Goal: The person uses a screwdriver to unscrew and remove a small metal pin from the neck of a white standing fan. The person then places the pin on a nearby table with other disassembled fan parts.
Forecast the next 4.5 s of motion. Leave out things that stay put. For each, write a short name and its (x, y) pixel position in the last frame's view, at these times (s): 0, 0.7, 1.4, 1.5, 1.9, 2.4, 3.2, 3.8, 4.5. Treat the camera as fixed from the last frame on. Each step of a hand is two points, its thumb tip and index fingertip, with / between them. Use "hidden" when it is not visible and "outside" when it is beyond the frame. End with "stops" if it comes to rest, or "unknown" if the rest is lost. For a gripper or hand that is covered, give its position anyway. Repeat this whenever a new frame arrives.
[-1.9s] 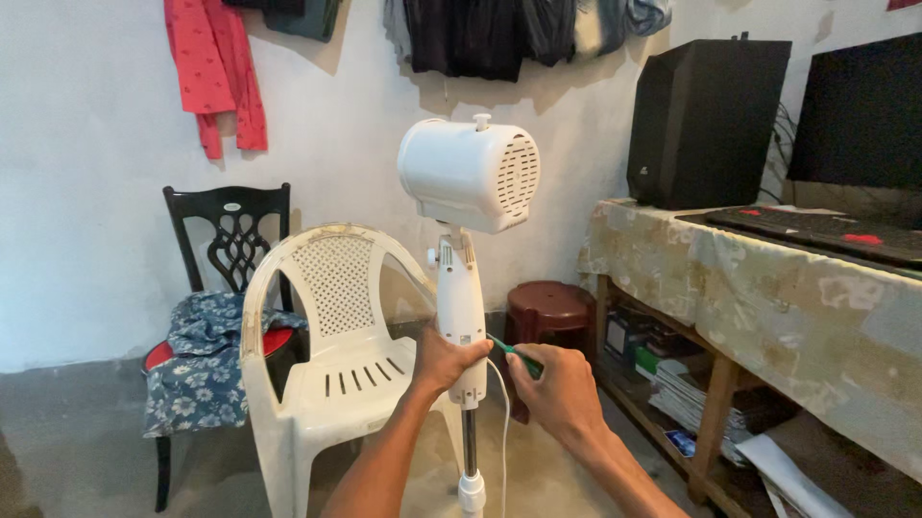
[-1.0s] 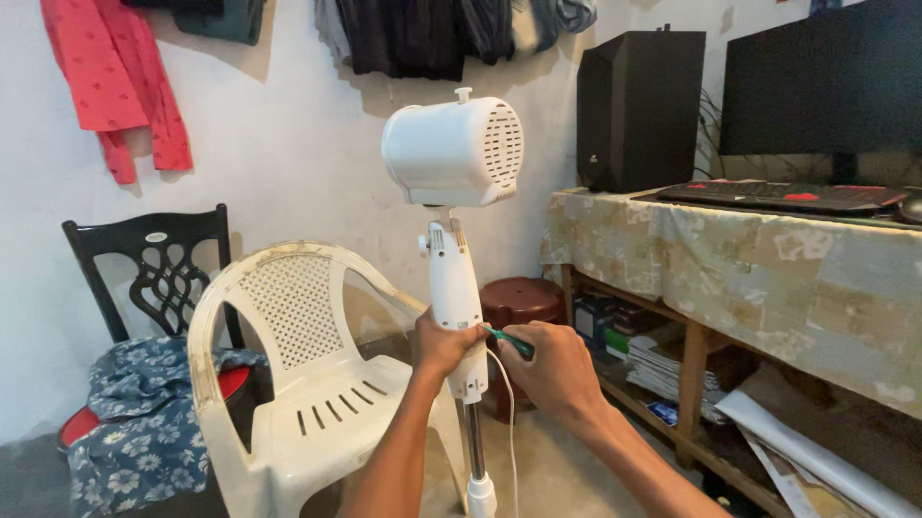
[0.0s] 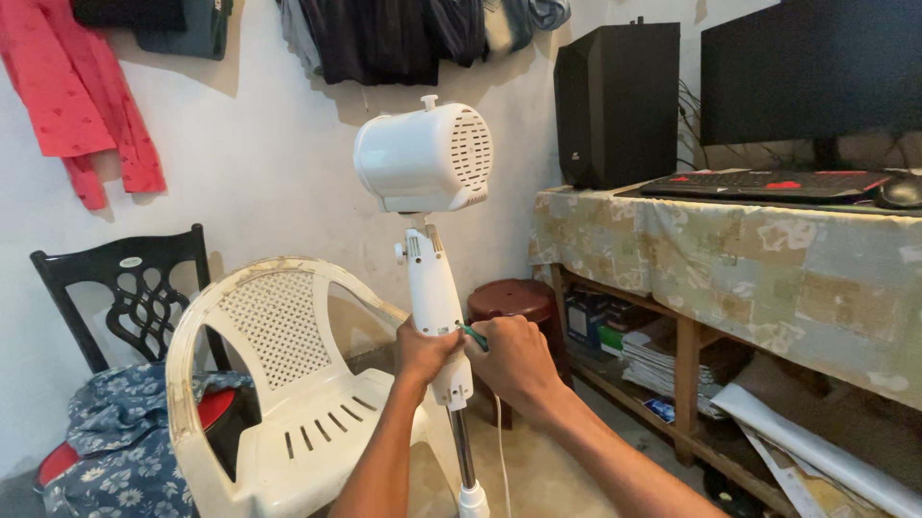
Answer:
green-handled screwdriver: (475, 337) (480, 327) (477, 318) (476, 320) (475, 330) (490, 336) (507, 330) (502, 330) (498, 336)
left hand: (462, 331)/(450, 322) (471, 328)/(449, 316) (469, 321)/(453, 309) (471, 327)/(453, 312) (473, 339)/(450, 320) (482, 339)/(455, 323) (486, 334)/(463, 323) (483, 336)/(463, 327) (478, 335)/(459, 320)
right hand: (466, 336)/(474, 343) (467, 327)/(483, 335) (469, 325)/(493, 338) (469, 330)/(488, 340) (476, 344)/(485, 345) (483, 338)/(490, 343) (498, 331)/(500, 332) (496, 335)/(507, 339) (488, 336)/(496, 341)

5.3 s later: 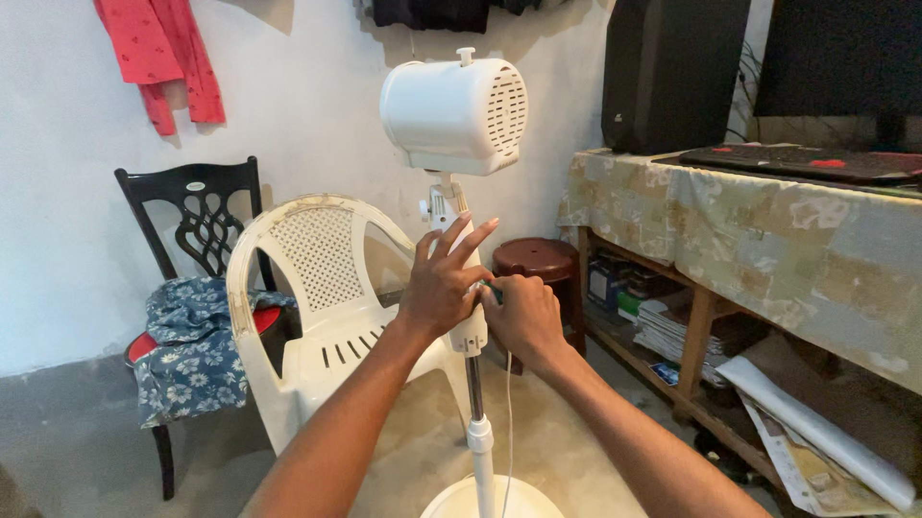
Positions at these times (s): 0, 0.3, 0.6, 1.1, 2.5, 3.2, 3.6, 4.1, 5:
green-handled screwdriver: (496, 291) (491, 289) (487, 289) (492, 287) (517, 281) (498, 286) (497, 286) (498, 287) (486, 289)
left hand: (484, 291)/(483, 284) (485, 291)/(483, 286) (487, 292)/(484, 286) (485, 301)/(493, 274) (492, 277)/(472, 218) (496, 274)/(471, 222) (502, 278)/(472, 227) (491, 299)/(494, 262) (492, 292)/(482, 280)
right hand: (480, 289)/(486, 289) (491, 297)/(500, 297) (488, 289)/(500, 293) (491, 298)/(512, 310) (503, 283)/(510, 268) (488, 285)/(496, 274) (488, 285)/(496, 277) (487, 287)/(500, 287) (489, 306)/(498, 298)

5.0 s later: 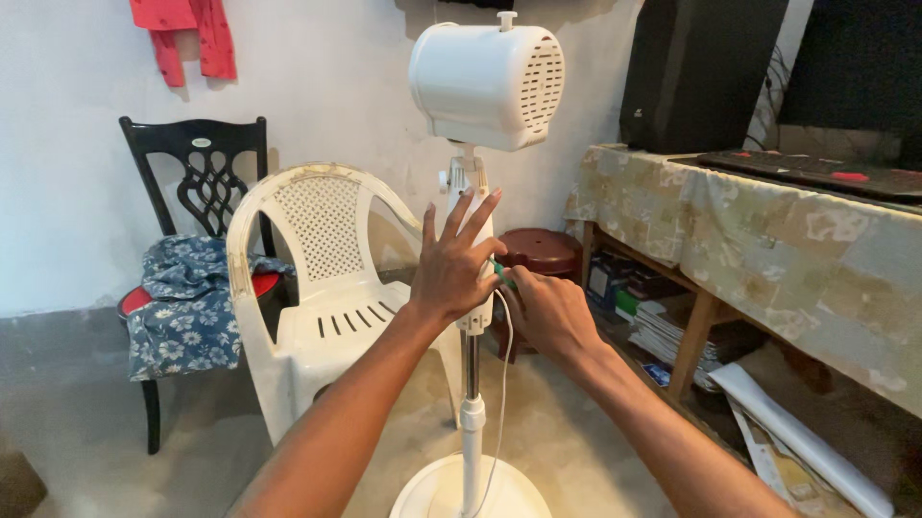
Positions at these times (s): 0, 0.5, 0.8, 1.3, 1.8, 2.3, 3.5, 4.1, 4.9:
right hand: (502, 289)/(513, 281) (492, 290)/(514, 281) (497, 280)/(518, 282) (508, 281)/(516, 270) (501, 270)/(531, 276) (514, 266)/(534, 280) (512, 288)/(514, 267) (515, 260)/(534, 282) (508, 270)/(526, 273)

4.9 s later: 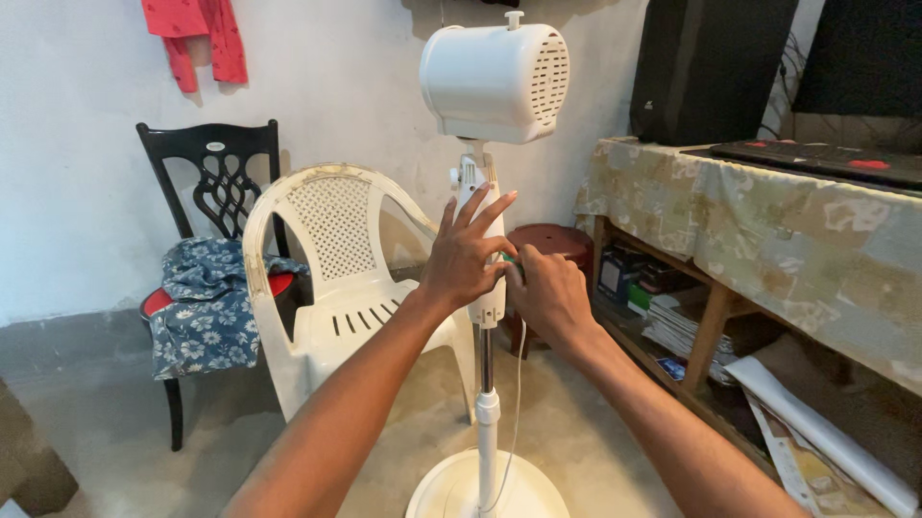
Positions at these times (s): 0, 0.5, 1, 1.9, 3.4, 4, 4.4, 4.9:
green-handled screwdriver: (511, 259) (511, 267) (505, 266) (536, 260) (508, 256) (502, 255) (500, 267) (495, 259)
white standing fan: (487, 224) (483, 227) (480, 226) (473, 218) stops
left hand: (510, 270)/(506, 261) (494, 266)/(510, 265) (504, 272)/(504, 266) (506, 257)/(462, 219) (502, 255)/(459, 226) (500, 258)/(445, 214) (491, 265)/(492, 258) (499, 268)/(496, 259)
right hand: (509, 266)/(526, 269) (512, 283)/(522, 273) (508, 263)/(530, 291) (532, 263)/(529, 251) (500, 259)/(508, 261) (496, 260)/(513, 274) (493, 279)/(512, 268) (496, 267)/(518, 275)

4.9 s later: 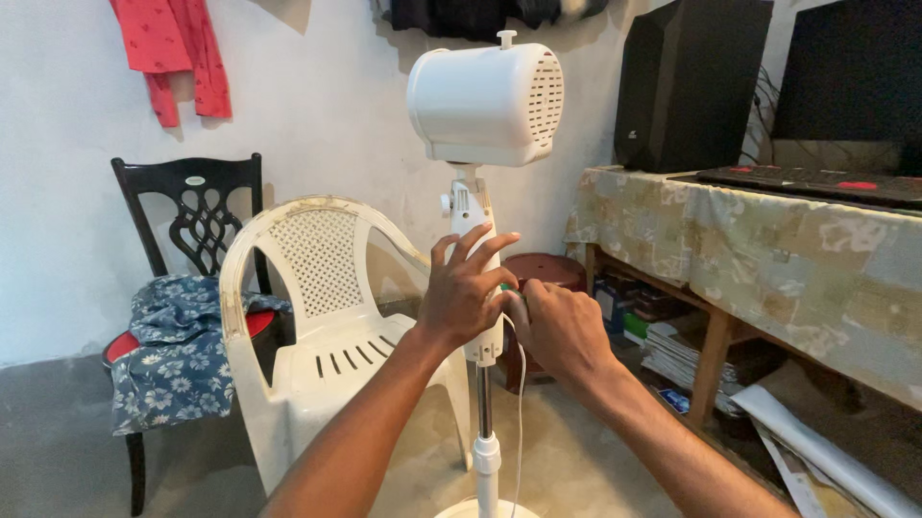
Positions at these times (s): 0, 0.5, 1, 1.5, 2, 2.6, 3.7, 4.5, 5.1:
green-handled screwdriver: (507, 289) (510, 295) (509, 297) (506, 293) (509, 295) (510, 300) (507, 297) (503, 299) (601, 343)
left hand: (511, 298)/(508, 290) (505, 306)/(516, 285) (501, 294)/(505, 293) (506, 304)/(509, 291) (501, 299)/(507, 296) (506, 305)/(510, 297) (511, 299)/(510, 302) (501, 320)/(512, 256) (503, 308)/(476, 304)
right hand: (508, 297)/(532, 305) (511, 309)/(530, 304) (505, 315)/(522, 281) (506, 306)/(527, 298) (520, 310)/(529, 300) (513, 307)/(532, 305) (507, 299)/(534, 320) (509, 323)/(526, 312) (610, 357)/(616, 349)

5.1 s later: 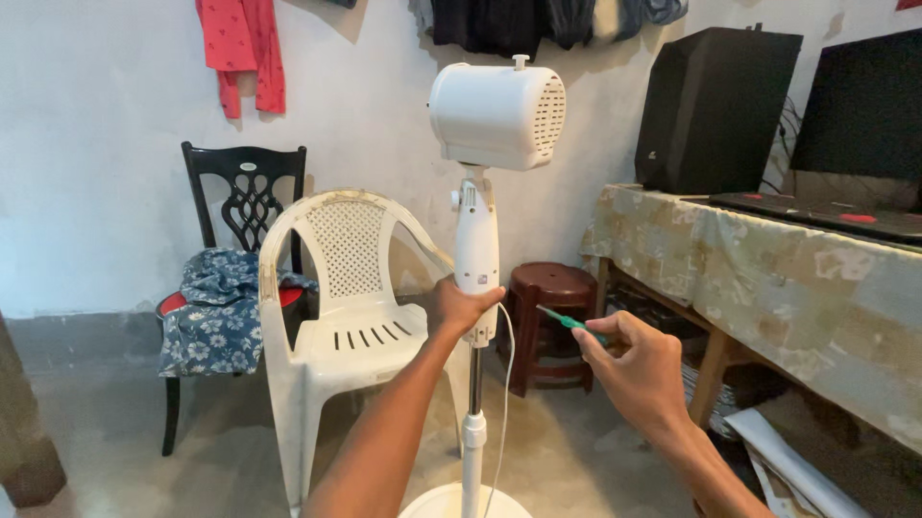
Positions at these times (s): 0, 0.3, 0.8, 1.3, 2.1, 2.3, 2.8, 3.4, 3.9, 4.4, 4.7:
green-handled screwdriver: (573, 324) (557, 317) (558, 292) (564, 288) (542, 286) (539, 286) (535, 280) (521, 283) (506, 292) stops
white standing fan: (477, 253) (483, 252) (496, 247) (503, 240) (506, 237) (506, 237) (508, 236) (515, 248) (496, 254) stops
left hand: (503, 295)/(481, 292) (514, 292)/(482, 289) (527, 290)/(497, 283) (524, 290)/(509, 281) (523, 282)/(506, 286) (529, 288)/(508, 285) (532, 290)/(513, 283) (513, 290)/(487, 248) (506, 300)/(507, 286) (497, 302)/(501, 292) (498, 309)/(504, 277)
right hand: (579, 335)/(587, 330) (565, 319)/(569, 306) (560, 288)/(558, 280) (560, 291)/(562, 278) (539, 292)/(541, 278) (538, 290)/(539, 277) (532, 282)/(533, 270) (520, 285)/(525, 281) (510, 302)/(513, 295) (498, 300)/(516, 299) (507, 309)/(520, 307)

